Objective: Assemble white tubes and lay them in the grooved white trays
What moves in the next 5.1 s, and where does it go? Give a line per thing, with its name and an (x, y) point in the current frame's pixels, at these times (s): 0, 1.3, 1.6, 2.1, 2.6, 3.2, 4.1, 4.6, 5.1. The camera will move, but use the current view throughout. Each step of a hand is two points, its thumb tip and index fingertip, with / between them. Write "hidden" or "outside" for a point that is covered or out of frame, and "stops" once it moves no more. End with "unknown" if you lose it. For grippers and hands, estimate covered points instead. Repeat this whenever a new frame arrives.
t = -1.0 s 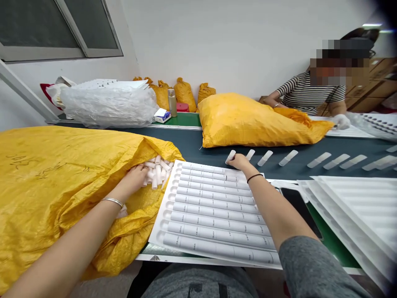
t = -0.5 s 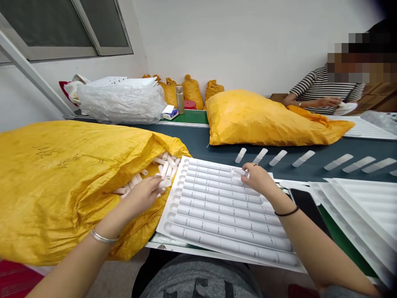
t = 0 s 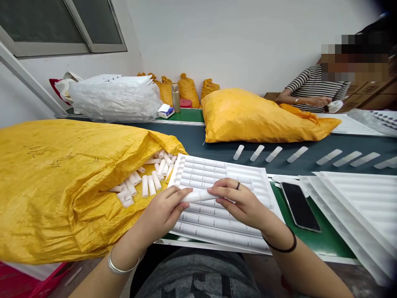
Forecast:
white tube body: (191, 196) (234, 146) stops
white tube cap: (208, 195) (232, 151) stops
white tube body: hidden hidden (166, 173) (188, 191) (192, 188) (213, 142) (234, 145) stops
white tube cap: hidden hidden (209, 159) (206, 188) (205, 185) (215, 146) (231, 151) stops
white tube body: hidden hidden hidden hidden hidden (155, 169) (173, 179) (179, 187) (168, 190)
white tube cap: hidden hidden hidden hidden hidden hidden (248, 176) (211, 190) (195, 190)
right hand: (218, 200)/(206, 193) (226, 165)/(224, 163) (215, 173)/(211, 167) (215, 193)/(205, 183) (213, 188)/(206, 190) (217, 158)/(217, 155) (249, 180)/(247, 178) (217, 198)/(210, 189) (214, 198)/(209, 188)

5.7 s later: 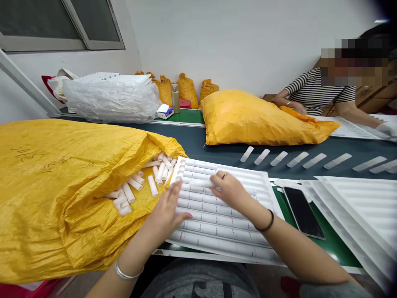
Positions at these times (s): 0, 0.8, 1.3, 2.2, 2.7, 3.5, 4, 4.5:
white tube body: (198, 184) (279, 163) stops
white tube cap: (212, 183) (275, 167) stops
white tube body: hidden (158, 188) (175, 208) (175, 220) (179, 221) (255, 160) stops
white tube cap: hidden (250, 191) (208, 209) (201, 213) (194, 218) (251, 165) stops
white tube body: hidden hidden hidden hidden hidden (157, 193) (165, 208) (185, 223)
white tube cap: hidden hidden hidden hidden hidden (238, 175) (220, 192) hidden
left hand: (184, 208)/(180, 183) (162, 189)/(161, 182) (172, 205)/(170, 194) (176, 222)/(182, 209) (187, 226)/(191, 200) (155, 196)/(155, 191) (165, 206)/(156, 188) (187, 214)/(187, 200)
right hand: (214, 186)/(212, 181) (256, 193)/(254, 192) (216, 210)/(205, 198) (210, 208)/(205, 200) (200, 217)/(198, 209) (235, 172)/(234, 173) (220, 183)/(217, 177) (220, 205)/(213, 194)

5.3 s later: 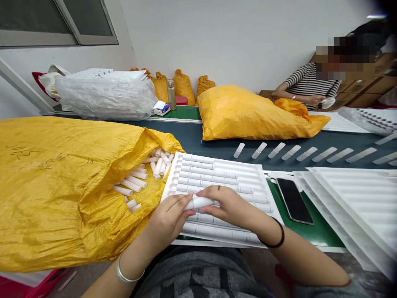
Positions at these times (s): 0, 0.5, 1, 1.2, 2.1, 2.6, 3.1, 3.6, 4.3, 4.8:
white tube body: (189, 204) (228, 144) (267, 149) stops
white tube cap: (202, 201) (226, 149) (261, 155) stops
white tube body: hidden hidden hidden (139, 185) hidden (155, 217) (226, 146) (249, 148) stops
white tube cap: hidden hidden (235, 170) (231, 169) hidden (178, 207) (224, 152) (241, 155) stops
white tube body: hidden hidden hidden hidden hidden hidden hidden (157, 184) (172, 214) hidden
left hand: (192, 211)/(196, 192) (131, 199)/(129, 195) unknown
right hand: (200, 207)/(196, 197) (223, 153)/(227, 152) (236, 176)/(231, 173) (233, 175)/(230, 169) (209, 203)/(202, 192) (198, 199)/(196, 192) (223, 153)/(228, 155) (223, 176)/(221, 172) (211, 198)/(203, 187) (195, 205)/(191, 196)

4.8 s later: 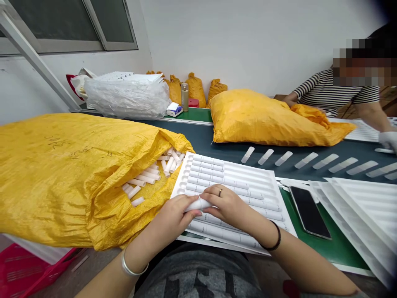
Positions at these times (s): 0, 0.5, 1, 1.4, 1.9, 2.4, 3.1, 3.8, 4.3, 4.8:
white tube body: (192, 206) (234, 146) (243, 149) stops
white tube cap: hidden (231, 151) (253, 153) stops
white tube body: hidden hidden (158, 174) (174, 185) (199, 196) (199, 194) (230, 149) (240, 146) stops
white tube cap: hidden hidden (234, 174) (238, 174) (224, 193) (218, 189) (234, 154) (237, 152) stops
white tube body: hidden hidden hidden hidden hidden hidden hidden (167, 171) (191, 186) (193, 193)
white tube cap: hidden hidden hidden hidden hidden hidden hidden (243, 178) (224, 185) (220, 190)
left hand: (199, 209)/(199, 194) (137, 182)/(141, 175) (156, 181)/(157, 172) (174, 189)/(165, 181) (197, 202)/(197, 191) (194, 204)/(202, 189) (166, 181)/(168, 174) (159, 173)/(156, 168) (182, 188)/(179, 181) (188, 199)/(191, 188)
right hand: (205, 203)/(201, 194) (228, 154)/(233, 155) (234, 183)/(231, 182) (233, 183)/(232, 179) (226, 198)/(216, 189) (222, 193)/(215, 186) (228, 160)/(227, 154) (251, 186)/(248, 184) (221, 193)/(213, 183) (221, 194)/(216, 186)

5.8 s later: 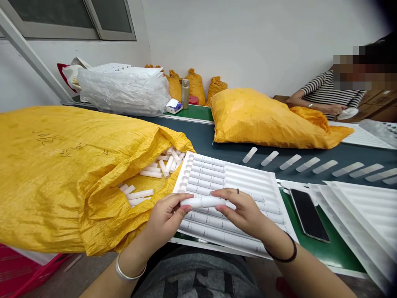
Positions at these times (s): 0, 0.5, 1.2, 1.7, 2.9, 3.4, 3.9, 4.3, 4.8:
white tube body: (191, 203) (239, 146) (259, 154) stops
white tube cap: (213, 201) (236, 151) (256, 160) stops
white tube body: hidden hidden (161, 168) hidden (195, 225) (239, 147) (238, 149) (276, 154) (276, 154)
white tube cap: hidden hidden (264, 195) (260, 216) (215, 219) (234, 152) (234, 156) (270, 161) (270, 161)
white tube body: hidden hidden hidden hidden hidden hidden hidden (148, 188) (191, 194)
white tube cap: hidden hidden hidden hidden hidden hidden hidden (219, 162) (213, 193)
left hand: (192, 206)/(195, 197) (159, 179)/(157, 173) (153, 178)/(156, 173) (197, 198)/(185, 181) (196, 215)/(207, 198) unknown
right hand: (217, 207)/(209, 196) (230, 154)/(234, 154) (262, 198)/(256, 196) (235, 205)/(229, 195) (216, 216)/(208, 205) (233, 154)/(236, 155) (233, 157)/(237, 160) (220, 163)/(219, 161) (217, 197)/(211, 187)

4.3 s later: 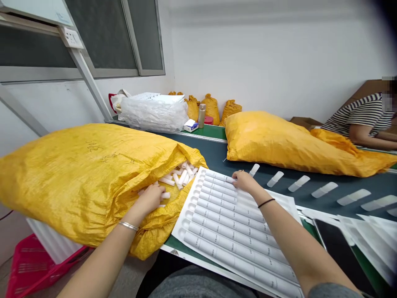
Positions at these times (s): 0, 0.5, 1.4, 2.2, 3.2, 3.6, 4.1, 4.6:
white tube body: (164, 195) (204, 202) (212, 205) (252, 169) (264, 172) stops
white tube cap: (231, 180) (224, 205) (233, 207) (248, 175) (260, 178) stops
white tube body: hidden hidden hidden hidden (203, 199) (206, 209) (211, 208) (209, 208)
left hand: (164, 196)/(166, 195) (200, 210)/(210, 197) (202, 213)/(208, 202) (156, 202)/(148, 197) (204, 202)/(197, 194) (211, 215)/(212, 204) (207, 215)/(213, 203) (213, 216)/(216, 204)
right hand: (232, 180)/(232, 178) (227, 211)/(222, 201) (234, 214)/(229, 202) (246, 173)/(250, 175) (237, 207)/(229, 196) (239, 210)/(231, 199) (237, 208)/(231, 203) (238, 216)/(233, 203)

